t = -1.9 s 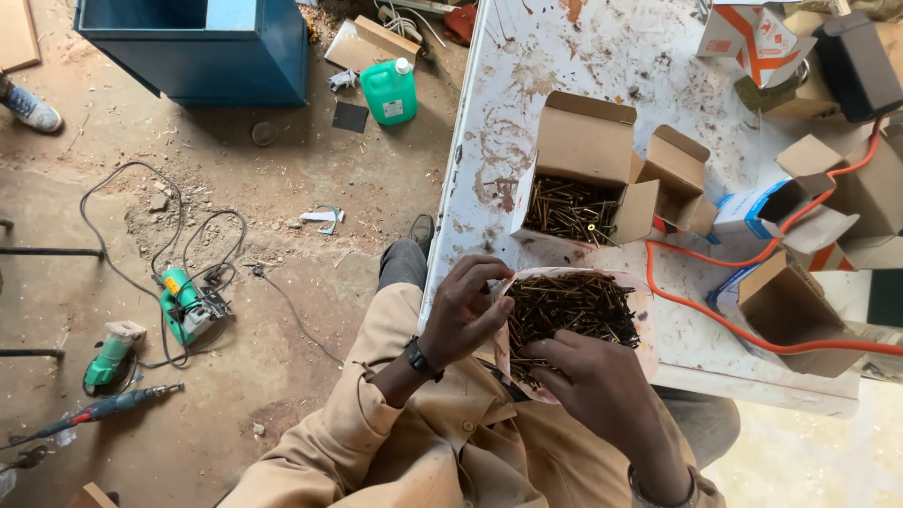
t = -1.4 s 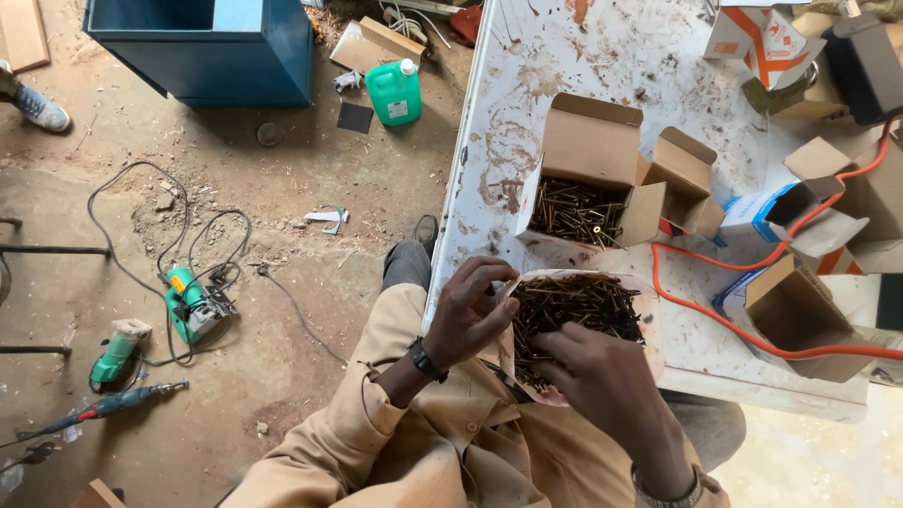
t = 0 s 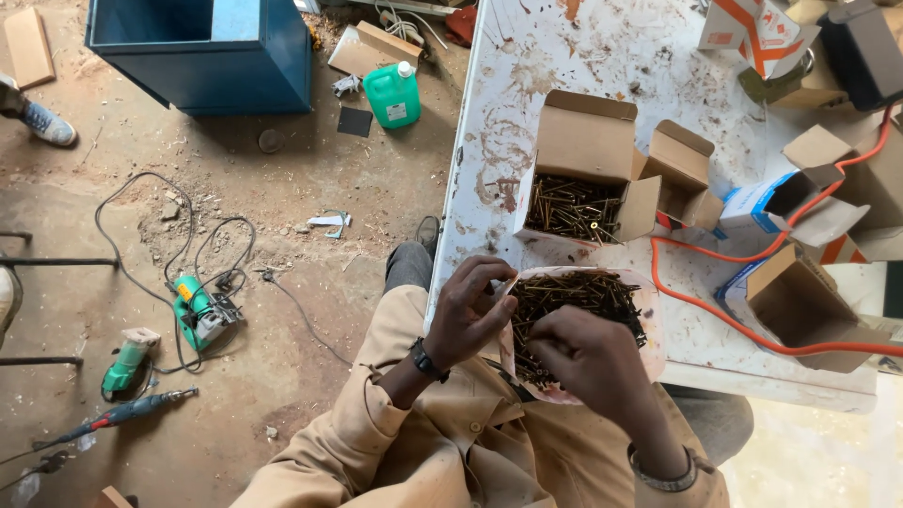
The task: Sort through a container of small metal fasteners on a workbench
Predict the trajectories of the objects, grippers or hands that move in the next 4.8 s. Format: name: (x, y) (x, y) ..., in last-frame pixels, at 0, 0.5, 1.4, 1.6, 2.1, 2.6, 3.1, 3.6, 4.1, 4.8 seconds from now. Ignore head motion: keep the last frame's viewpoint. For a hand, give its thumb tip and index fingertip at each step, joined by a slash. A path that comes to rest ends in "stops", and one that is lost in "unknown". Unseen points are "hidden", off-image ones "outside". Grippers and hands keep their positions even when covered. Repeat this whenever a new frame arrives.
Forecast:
handful of brass screws: hidden hidden hidden (554, 332) (611, 308) (639, 334) (665, 357) (688, 379) hidden hidden
right hand: (533, 343)/(532, 338) (536, 332)/(537, 318) (526, 322)/(529, 318) (565, 312)/(557, 313) (621, 304)/(606, 278) (601, 305)/(592, 310) (573, 308)/(583, 295) (667, 357)/(674, 356) (658, 337)/(654, 315) (632, 358)/(613, 347)

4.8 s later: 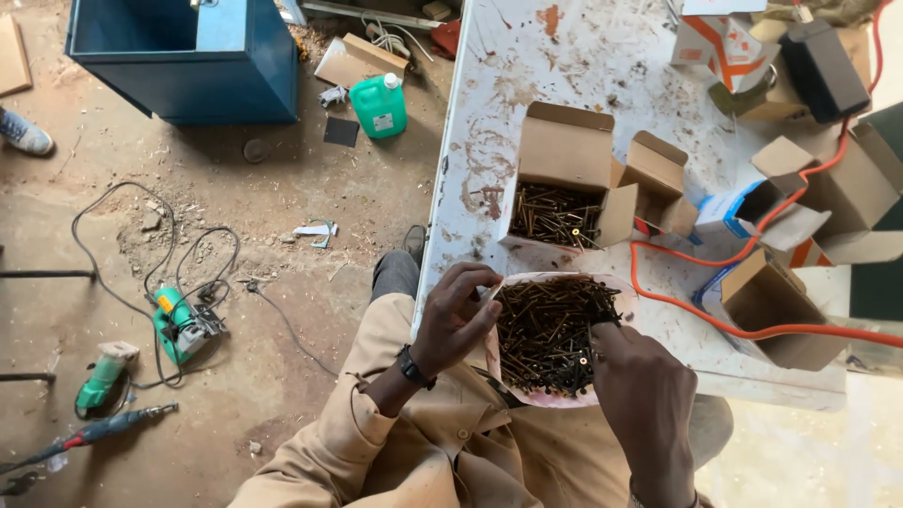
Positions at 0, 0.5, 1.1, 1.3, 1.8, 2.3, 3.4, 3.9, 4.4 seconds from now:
handful of brass screws: hidden (611, 337) (603, 334) (600, 333) (593, 331) (613, 326) (604, 327) (614, 330) (589, 313)
right hand: (615, 357)/(597, 346) (606, 325)/(604, 332) (580, 341)/(579, 327) (577, 345)/(599, 348) (578, 345)/(581, 343) (598, 331)/(588, 329) (598, 318)/(598, 325) (618, 310)/(600, 325) (641, 281)/(573, 277)

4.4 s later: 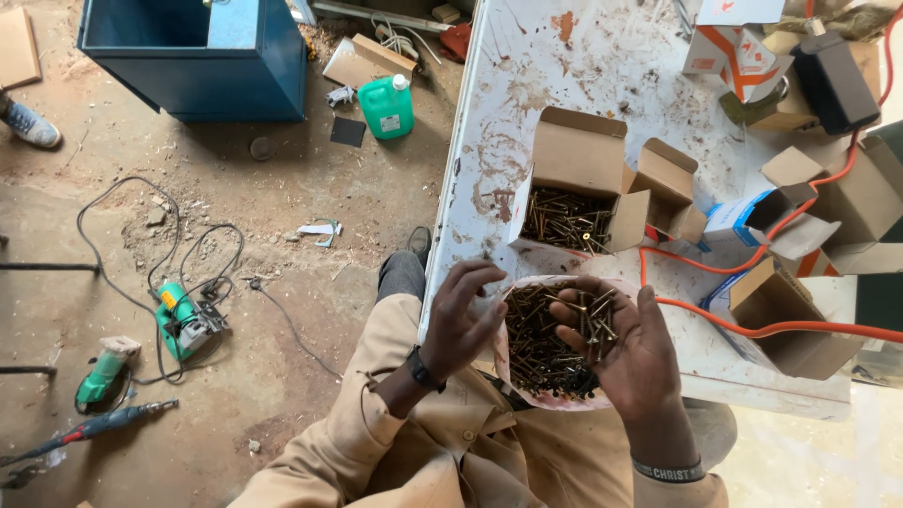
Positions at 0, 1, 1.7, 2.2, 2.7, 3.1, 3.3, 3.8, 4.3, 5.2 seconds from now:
handful of brass screws: (597, 317) (624, 324) (664, 344) (651, 347) (641, 349) (633, 351) (626, 356) (645, 344) hidden hidden
left hand: (501, 297)/(506, 272) (571, 313)/(575, 311) (522, 341)/(520, 280) stops
right hand: (650, 287)/(581, 282) (670, 307)/(619, 289) (690, 308)/(649, 326) (591, 377)/(607, 361) (587, 370)/(595, 373) (602, 353)/(608, 358) (630, 333)/(620, 350) (618, 344)/(622, 338) (578, 359)/(590, 371) (598, 361)/(598, 367)

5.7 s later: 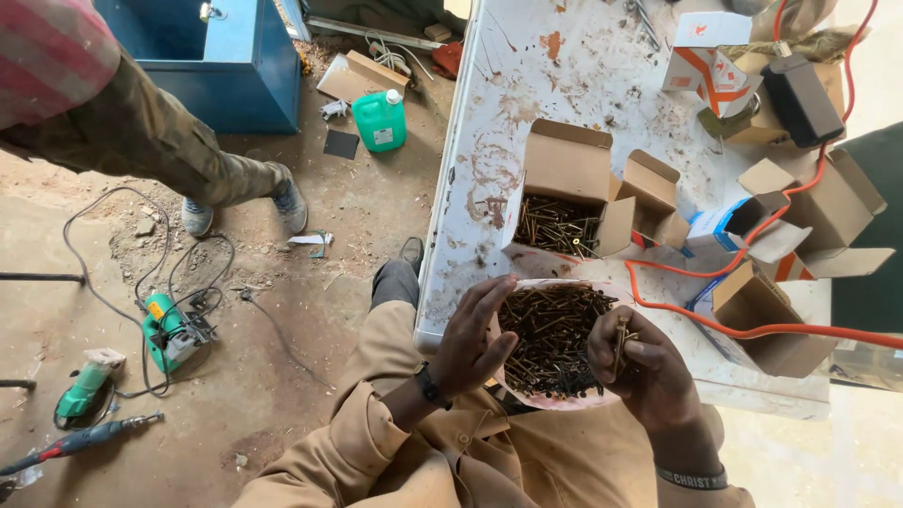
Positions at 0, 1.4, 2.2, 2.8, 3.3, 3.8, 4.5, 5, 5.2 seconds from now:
handful of brass screws: (621, 346) (584, 320) (587, 214) (586, 228) (587, 225) hidden hidden hidden hidden
right hand: (626, 349)/(613, 341) (588, 300)/(561, 300) (584, 210)/(586, 200) (579, 252)/(593, 225) (612, 225)/(590, 220) (590, 265)/(593, 243) (582, 244)/(583, 232) (593, 250)/(601, 244) (601, 224)/(602, 222)

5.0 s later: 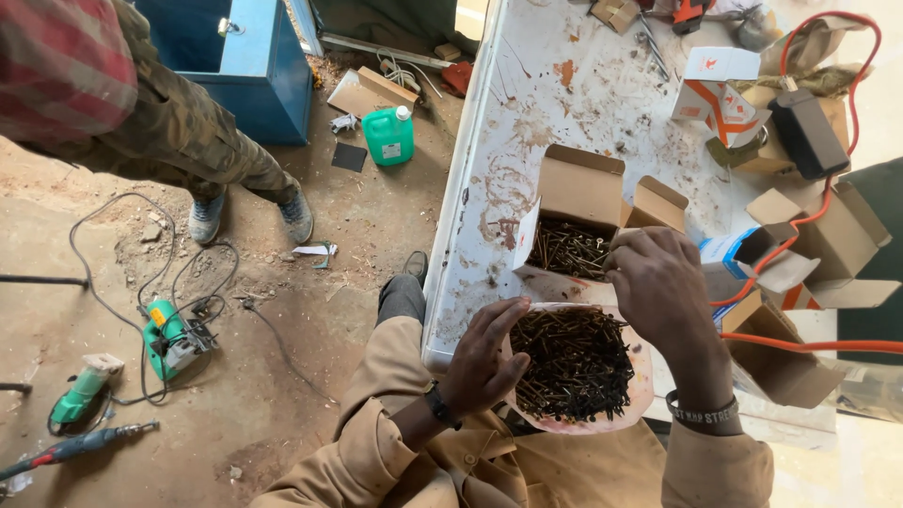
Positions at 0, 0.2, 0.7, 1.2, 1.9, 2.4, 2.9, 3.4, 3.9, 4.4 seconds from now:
pink plastic tub of screws: (576, 367) (580, 366) (570, 367) (569, 367) (594, 376) (602, 379) (601, 377) (598, 377) stops
left hand: (525, 354)/(527, 301) (525, 354)/(528, 302) (519, 347)/(528, 300) (519, 348)/(527, 302) (574, 348)/(572, 344) (578, 345)/(585, 339) (564, 362)/(567, 362) (564, 351)/(574, 344) (575, 349)/(576, 342) (578, 344)/(575, 339)
right hand: (605, 274)/(612, 267) (613, 248)/(614, 246) (583, 337)/(564, 321) (577, 333)/(574, 329) (635, 324)/(634, 314) (639, 323)/(635, 312) (641, 324)/(634, 313) (637, 325)/(633, 314) (641, 325)/(634, 313) (645, 323)/(635, 312)

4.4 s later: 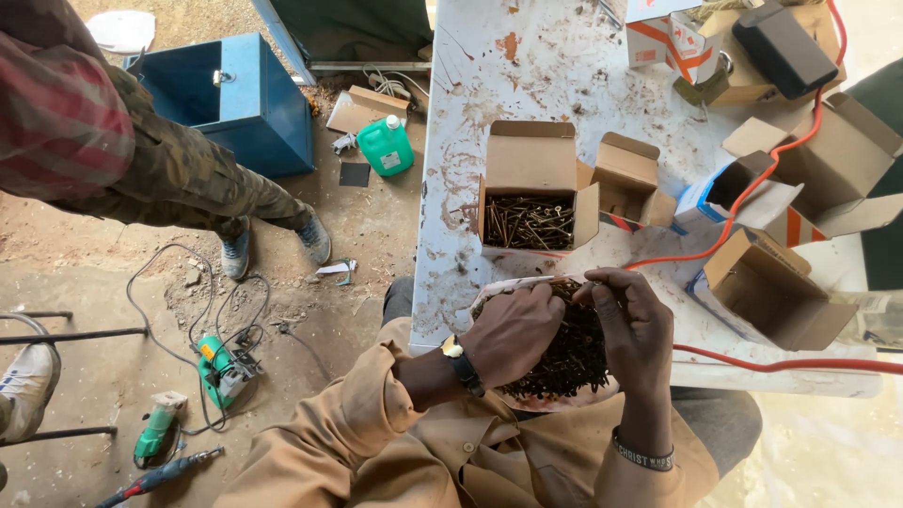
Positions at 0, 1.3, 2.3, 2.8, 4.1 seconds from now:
left hand: (546, 316)/(545, 312) (533, 277)/(548, 299) (539, 306)/(558, 307) (549, 328)/(538, 326) (523, 319)/(547, 290)

